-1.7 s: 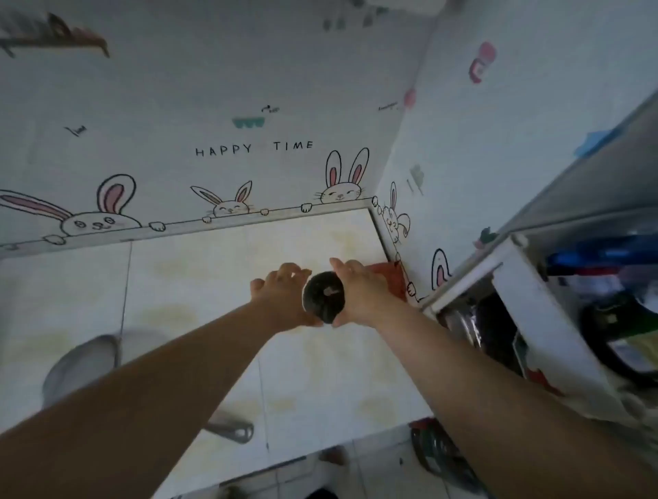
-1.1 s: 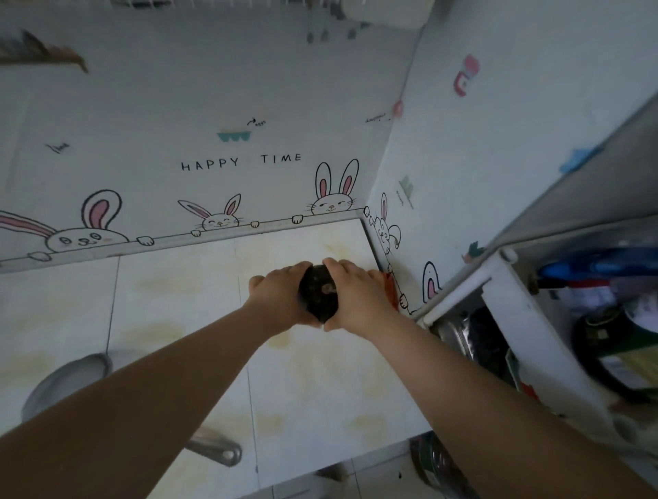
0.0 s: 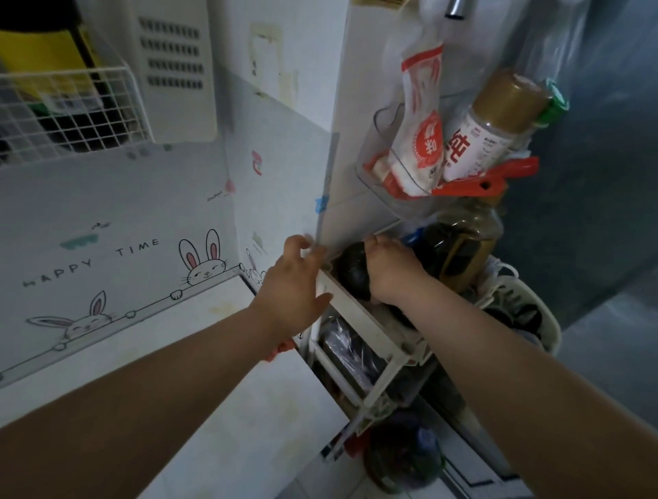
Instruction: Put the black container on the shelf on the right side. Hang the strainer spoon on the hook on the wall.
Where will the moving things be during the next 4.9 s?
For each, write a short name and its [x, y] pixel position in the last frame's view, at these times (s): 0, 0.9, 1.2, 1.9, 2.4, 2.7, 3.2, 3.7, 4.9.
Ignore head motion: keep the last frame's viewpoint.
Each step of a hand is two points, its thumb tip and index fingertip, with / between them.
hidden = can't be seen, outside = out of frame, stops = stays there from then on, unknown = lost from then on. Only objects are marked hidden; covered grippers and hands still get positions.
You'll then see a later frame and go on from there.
round black container: [356, 270] [369, 276] stops
metal mesh strainer spoon: outside outside outside outside [111, 420] [177, 308] [232, 193] [220, 98] [214, 120]
left hand: [332, 296]/[323, 246] [175, 403]/[173, 363] outside outside [63, 399]/[73, 400] [132, 286]/[134, 292] [204, 142]/[208, 133] [197, 13]/[181, 6] [217, 246]/[224, 249]
right hand: [372, 283]/[369, 237] [188, 376]/[186, 353] outside outside [68, 380]/[84, 387] [134, 313]/[130, 333] [208, 174]/[198, 195] [195, 32]/[183, 45] [229, 253]/[221, 240]

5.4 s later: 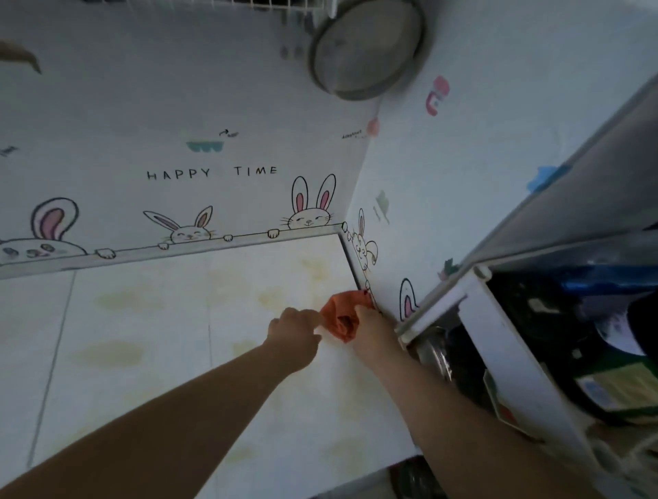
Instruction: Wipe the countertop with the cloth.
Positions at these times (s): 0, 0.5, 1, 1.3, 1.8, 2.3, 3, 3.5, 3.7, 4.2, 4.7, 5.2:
orange cloth: [344, 314] [339, 323] [329, 292] [315, 249] [322, 279] [315, 313] [258, 258] [282, 349] [282, 363] [243, 259] [244, 368] [214, 272]
left hand: [319, 331]/[327, 319] [316, 326]/[312, 326] [316, 302]/[324, 276] [300, 261]/[310, 235] [305, 291]/[315, 266] [295, 326]/[309, 309] [236, 264]/[250, 243] [270, 379]/[266, 354] [259, 395]/[261, 368] [216, 277]/[231, 246] [235, 403]/[218, 371] [211, 291]/[199, 264]
right hand: [359, 315]/[344, 326] [353, 330]/[346, 318] [332, 299]/[340, 276] [316, 248]/[322, 232] [327, 285]/[329, 268] [323, 324]/[321, 300] [263, 260]/[262, 243] [297, 361]/[287, 337] [301, 374]/[287, 348] [254, 260]/[247, 247] [262, 376]/[249, 350] [225, 276]/[218, 260]

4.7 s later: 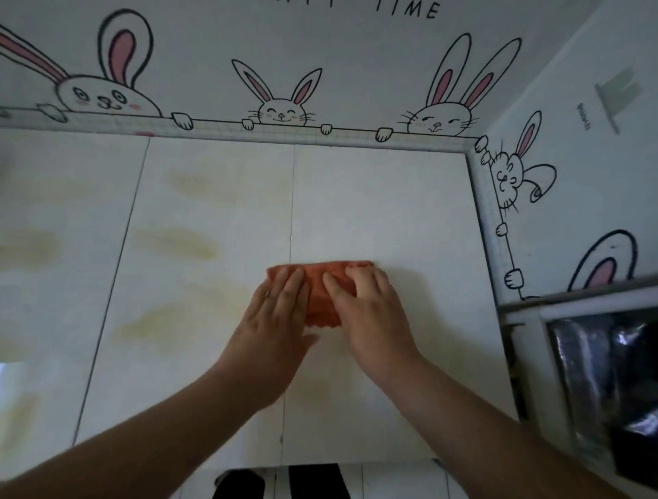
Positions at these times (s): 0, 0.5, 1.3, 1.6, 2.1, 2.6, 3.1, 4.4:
orange cloth: [320, 293] [297, 172] [279, 320] [281, 229] [268, 200] [254, 297] [243, 156] [218, 158]
left hand: [313, 333]/[294, 290] [297, 193]/[286, 156] [272, 362]/[264, 315] [270, 258]/[263, 234] [267, 221]/[261, 184] [241, 334]/[238, 297] [244, 172]/[237, 141] [216, 184]/[209, 147]
right hand: [345, 310]/[333, 275] [315, 179]/[309, 156] [308, 329]/[293, 304] [299, 230]/[295, 223] [287, 201]/[288, 196] [280, 301]/[268, 281] [254, 139]/[262, 140] [237, 155]/[241, 159]

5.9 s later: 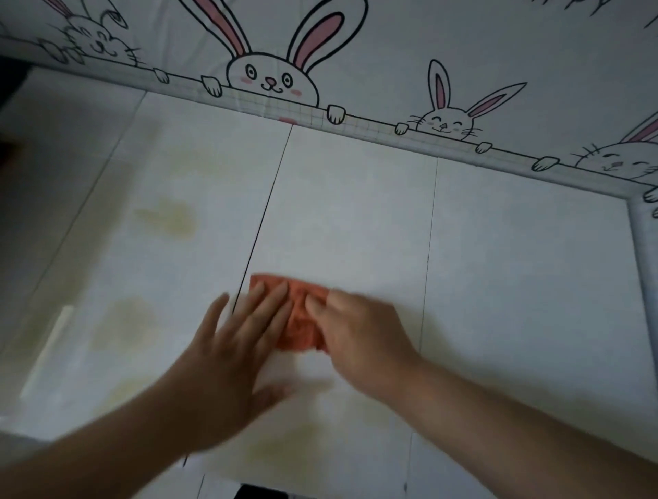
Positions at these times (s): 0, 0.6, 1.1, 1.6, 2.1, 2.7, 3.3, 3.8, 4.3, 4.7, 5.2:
orange cloth: [296, 312] [300, 161] [271, 250] [253, 196] [238, 191] [222, 174] [193, 236] [181, 171] [173, 156] [150, 288] [137, 108]
left hand: [292, 382]/[283, 314] [297, 181]/[293, 142] [266, 292]/[256, 250] [256, 227]/[250, 187] [245, 221]/[236, 175] [222, 198]/[214, 156] [183, 261]/[188, 237] [185, 191]/[174, 153] [182, 170]/[172, 138] [146, 326]/[145, 295] [149, 119]/[133, 91]
right hand: [321, 324]/[309, 301] [313, 153]/[314, 156] [286, 266]/[283, 245] [268, 197]/[270, 194] [259, 195]/[256, 187] [241, 172]/[238, 165] [204, 244]/[208, 235] [200, 173]/[197, 170] [193, 163]/[193, 159] [178, 293]/[172, 288] [161, 98]/[163, 107]

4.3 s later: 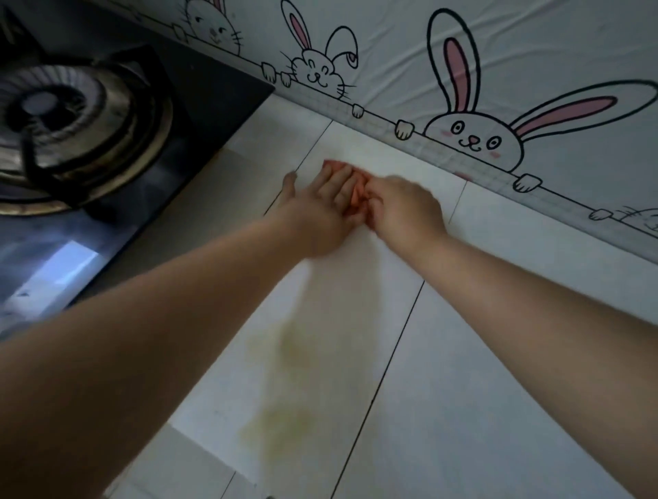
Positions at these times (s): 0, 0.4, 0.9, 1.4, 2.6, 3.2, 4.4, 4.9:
orange cloth: [355, 189] [315, 316] [325, 135] [303, 241] [251, 326] [216, 241] [237, 438] [218, 296]
left hand: [365, 206]/[356, 171] [312, 357]/[297, 316] [337, 149]/[325, 119] [307, 272]/[294, 232] [252, 367]/[238, 321] [218, 264]/[203, 223] outside/[225, 425] [217, 334]/[197, 282]
right hand: [373, 200]/[368, 195] [343, 331]/[334, 322] [351, 130]/[344, 138] [322, 253]/[313, 234] [277, 335]/[257, 311] [222, 237]/[236, 245] [255, 446]/[234, 419] [232, 292]/[234, 286]

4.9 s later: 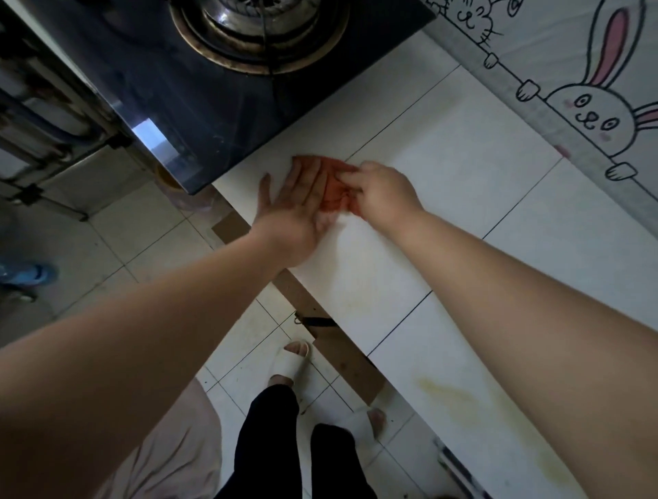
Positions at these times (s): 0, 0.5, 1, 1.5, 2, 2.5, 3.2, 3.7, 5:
orange cloth: [333, 184] [364, 322] [376, 186] [375, 328] [419, 228] [393, 365] [438, 328] [476, 292] [540, 323]
left hand: [332, 209]/[323, 168] [356, 361]/[351, 313] [376, 211]/[372, 169] [363, 365]/[365, 317] [416, 252]/[414, 209] [376, 397]/[386, 348] [423, 362]/[436, 310] [456, 321]/[473, 280] [520, 346]/[543, 304]
right hand: [343, 185]/[339, 183] [382, 328]/[359, 311] [388, 180]/[385, 190] [392, 360]/[382, 325] [428, 241]/[425, 212] [410, 395]/[408, 358] [451, 353]/[444, 324] [488, 307]/[487, 280] [539, 343]/[549, 307]

